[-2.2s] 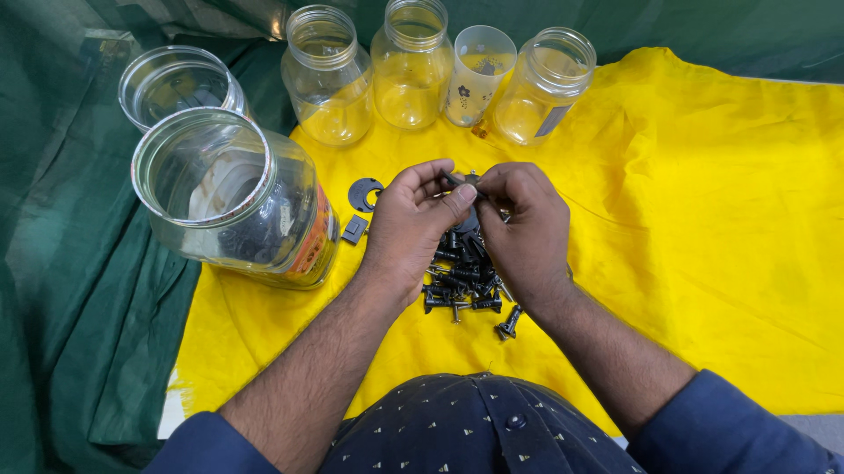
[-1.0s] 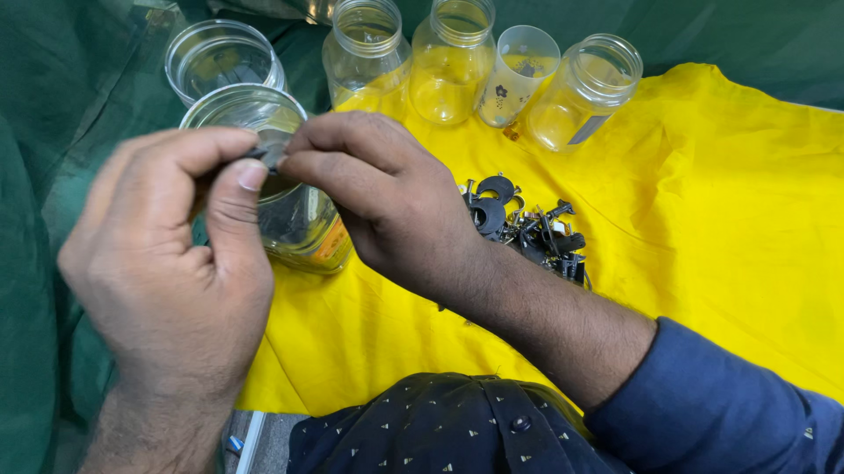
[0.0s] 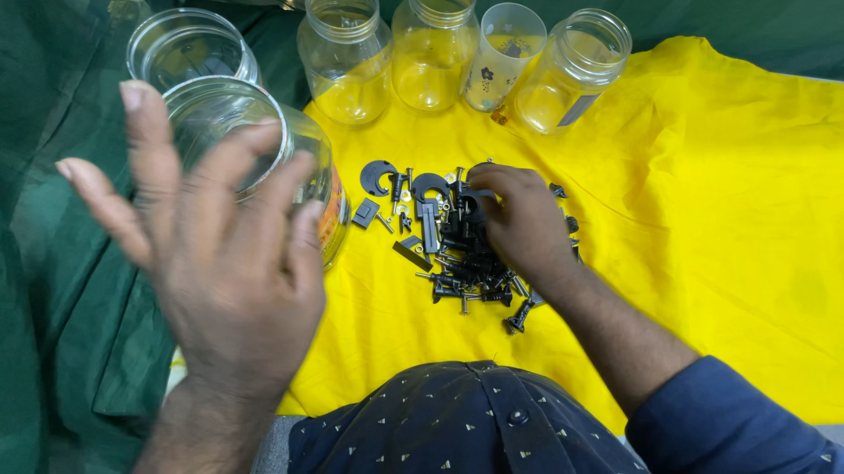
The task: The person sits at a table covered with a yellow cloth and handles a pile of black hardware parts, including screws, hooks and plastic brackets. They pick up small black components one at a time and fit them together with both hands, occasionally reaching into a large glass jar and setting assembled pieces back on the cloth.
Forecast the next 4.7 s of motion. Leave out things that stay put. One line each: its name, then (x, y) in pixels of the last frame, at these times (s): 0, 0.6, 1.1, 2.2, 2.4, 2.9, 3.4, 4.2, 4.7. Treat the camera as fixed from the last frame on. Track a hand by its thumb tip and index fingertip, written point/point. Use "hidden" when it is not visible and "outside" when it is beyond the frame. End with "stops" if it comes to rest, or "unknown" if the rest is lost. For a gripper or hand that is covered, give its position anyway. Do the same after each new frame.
left hand: (315, 201)/(312, 177) (453, 272)/(467, 243) (468, 264)/(486, 238) (491, 223)/(482, 202) (485, 217)/(477, 203) (460, 216)/(483, 189) (482, 207)/(485, 180) (486, 222)/(478, 211) (485, 201)/(481, 185)
right hand: (484, 201)/(471, 184) (539, 222)/(530, 205) (540, 232)/(523, 209) (505, 209)/(504, 191) (499, 211)/(499, 190) (500, 204)/(496, 189) (501, 216)/(509, 190) (494, 227)/(490, 199) (501, 202)/(498, 169)

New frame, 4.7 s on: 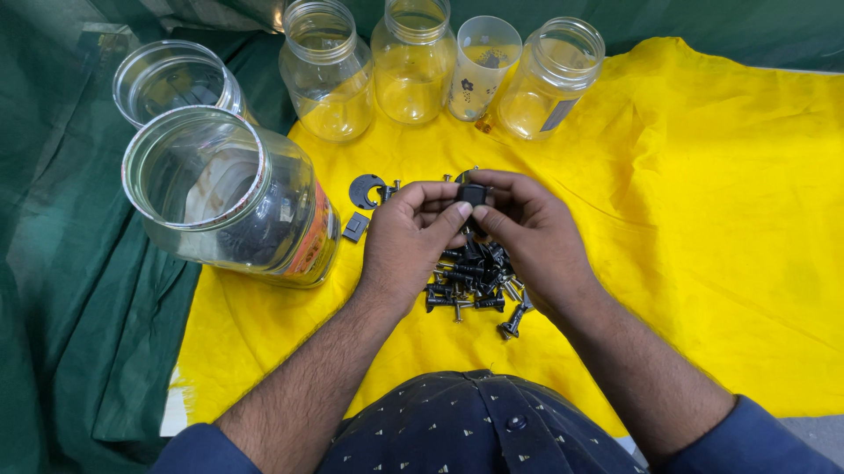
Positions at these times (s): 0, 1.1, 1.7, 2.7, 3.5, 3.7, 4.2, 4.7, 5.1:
black plastic three-way connector: (472, 196) (470, 182) (467, 176) (228, 179) hidden hidden hidden hidden hidden
left hand: (464, 211)/(460, 196) (453, 202)/(445, 163) (449, 197)/(448, 172) (203, 216)/(207, 195) (413, 266)/(430, 245) (435, 235)/(445, 213) (422, 206)/(426, 194) (426, 204)/(427, 192) (424, 214)/(429, 192)
right hand: (478, 212)/(474, 180) (491, 234)/(488, 241) (486, 221)/(488, 229) (212, 203)/(213, 162) (447, 214)/(449, 205) (464, 232)/(459, 204) (460, 217)/(460, 184) (463, 206)/(451, 179) (470, 207)/(455, 183)

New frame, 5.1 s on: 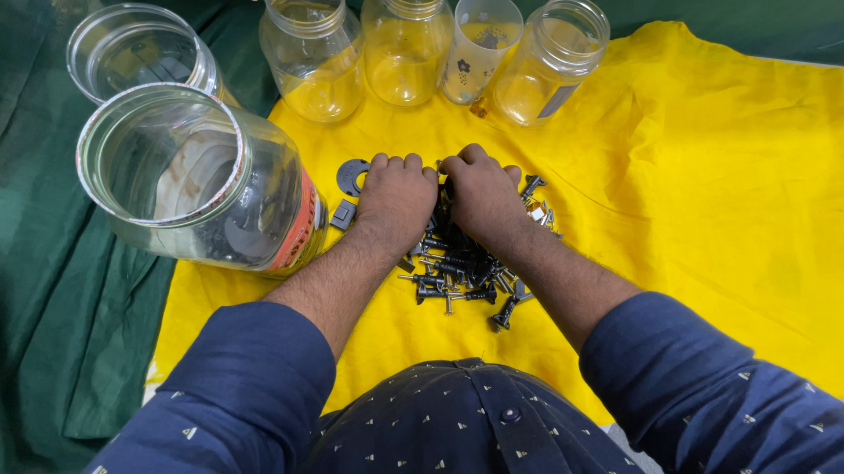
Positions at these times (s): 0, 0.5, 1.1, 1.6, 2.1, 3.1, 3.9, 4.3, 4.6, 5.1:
black crescent-shaped plate: hidden (448, 155) (445, 226) (449, 218) (454, 216) (454, 201) (448, 176) (457, 191) (462, 195) (439, 167)
black crescent-shaped plate: hidden (499, 153) (487, 227) hidden hidden (518, 217) (512, 222) (508, 221) (513, 221) (504, 208)
left hand: (411, 204)/(416, 180) (448, 169)/(444, 134) (439, 188)/(457, 185) (429, 191)/(441, 185) (441, 206)/(443, 194) (435, 192)/(424, 175) (453, 184)/(436, 168) (439, 187)/(454, 158) (449, 183)/(430, 148) (427, 181)/(409, 118)
right hand: (460, 197)/(444, 171) (483, 158)/(491, 141) (455, 235)/(475, 216) (463, 218)/(461, 221) (475, 208)/(473, 212) (475, 205)/(482, 194) (462, 215)/(487, 201) (460, 218)/(483, 187) (467, 215)/(480, 210) (459, 194)/(465, 145)

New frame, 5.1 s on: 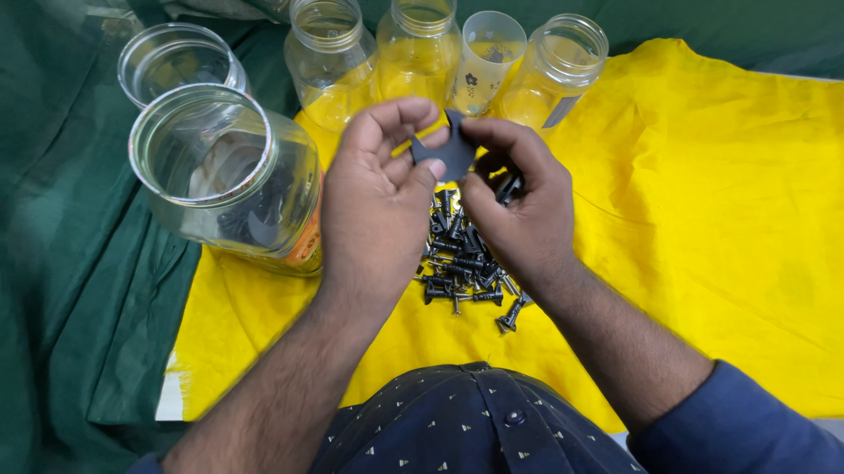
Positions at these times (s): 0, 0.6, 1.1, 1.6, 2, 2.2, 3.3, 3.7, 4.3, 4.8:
black crescent-shaped plate: (450, 155) (208, 92) (230, 151) hidden hidden hidden hidden hidden hidden hidden
black crescent-shaped plate: (508, 187) (311, 203) (357, 163) (395, 131) (472, 186) (481, 194) (477, 194) (475, 191) (481, 193) (495, 173)
black crescent-shaped plate: hidden hidden hidden hidden hidden hidden (522, 226) (536, 217) (530, 224) (540, 217)
left hand: (438, 164)/(423, 106) (185, 124)/(175, 102) (209, 143)/(198, 141) (275, 131)/(259, 118) (460, 216)/(451, 190) (463, 227)/(465, 190) (468, 187)/(461, 150) (461, 184)/(476, 156) (459, 188)/(452, 144) (464, 198)/(468, 184)
right hand: (467, 179)/(473, 133) (274, 204)/(232, 48) (294, 222)/(226, 110) (334, 116)/(336, 113) (507, 106)/(437, 145) (531, 101)/(453, 143) (467, 231)/(472, 217) (479, 213)/(490, 180) (472, 227)/(490, 210) (478, 212)/(488, 198)

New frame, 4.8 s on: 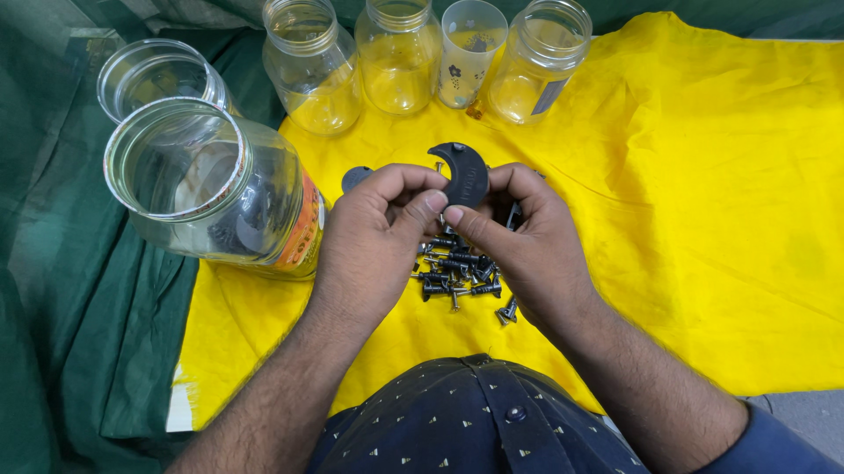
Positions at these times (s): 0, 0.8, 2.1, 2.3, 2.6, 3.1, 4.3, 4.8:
black crescent-shaped plate: (466, 174) (262, 99) hidden hidden hidden hidden hidden hidden
black crescent-shaped plate: (514, 215) hidden (445, 194) (457, 194) (445, 209) (468, 204) (186, 183) (189, 191)
left hand: (436, 202)/(440, 187) (247, 137)/(248, 131) (437, 238)/(431, 201) (442, 227)/(441, 200) (431, 204)/(424, 172) (449, 217)/(452, 211) (155, 200)/(136, 186) (162, 219)/(142, 228)
right hand: (452, 215)/(462, 200) (292, 212)/(279, 48) (487, 104)/(420, 151) (516, 116)/(450, 165) (465, 189)/(458, 162) (490, 191)/(478, 203) (233, 187)/(179, 151) (259, 214)/(197, 159)

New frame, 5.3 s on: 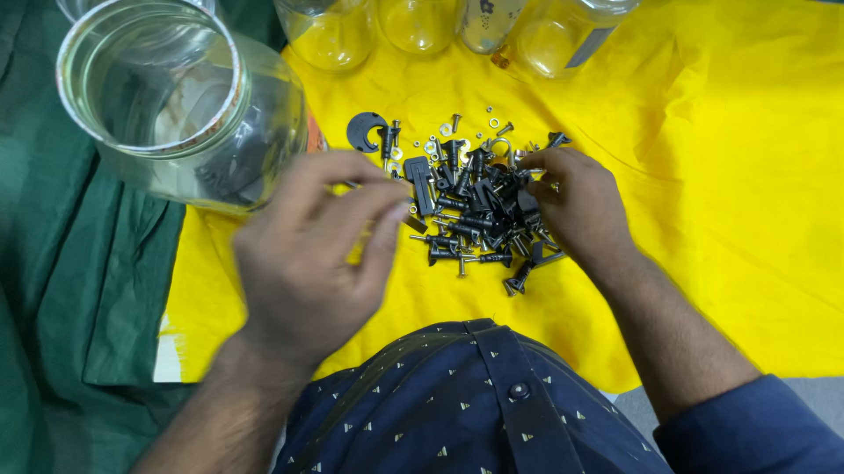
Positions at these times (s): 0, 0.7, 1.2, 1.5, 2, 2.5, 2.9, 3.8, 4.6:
small black clip: hidden hidden hidden hidden hidden (550, 34) (487, 143) hidden hidden
black crescent-shaped plate: (529, 203) (553, 183) (572, 168) (568, 176) (567, 191) (646, 69) (568, 156) (570, 115) (509, 70)
left hand: (395, 211)/(396, 197) (513, 231)/(522, 211) (516, 201)/(520, 184) (494, 194)/(515, 172) (509, 119)/(506, 102) (539, 40)/(544, 8) (489, 157)/(478, 137) (536, 127)/(540, 108) (469, 75)/(457, 45)
right hand: (529, 189)/(521, 163) (546, 204)/(541, 185) (559, 173)/(565, 161) (554, 177)/(555, 164) (548, 155)/(555, 151) (561, 58)/(569, 41) (523, 150)/(537, 137) (582, 121)/(585, 100) (506, 71)/(492, 80)

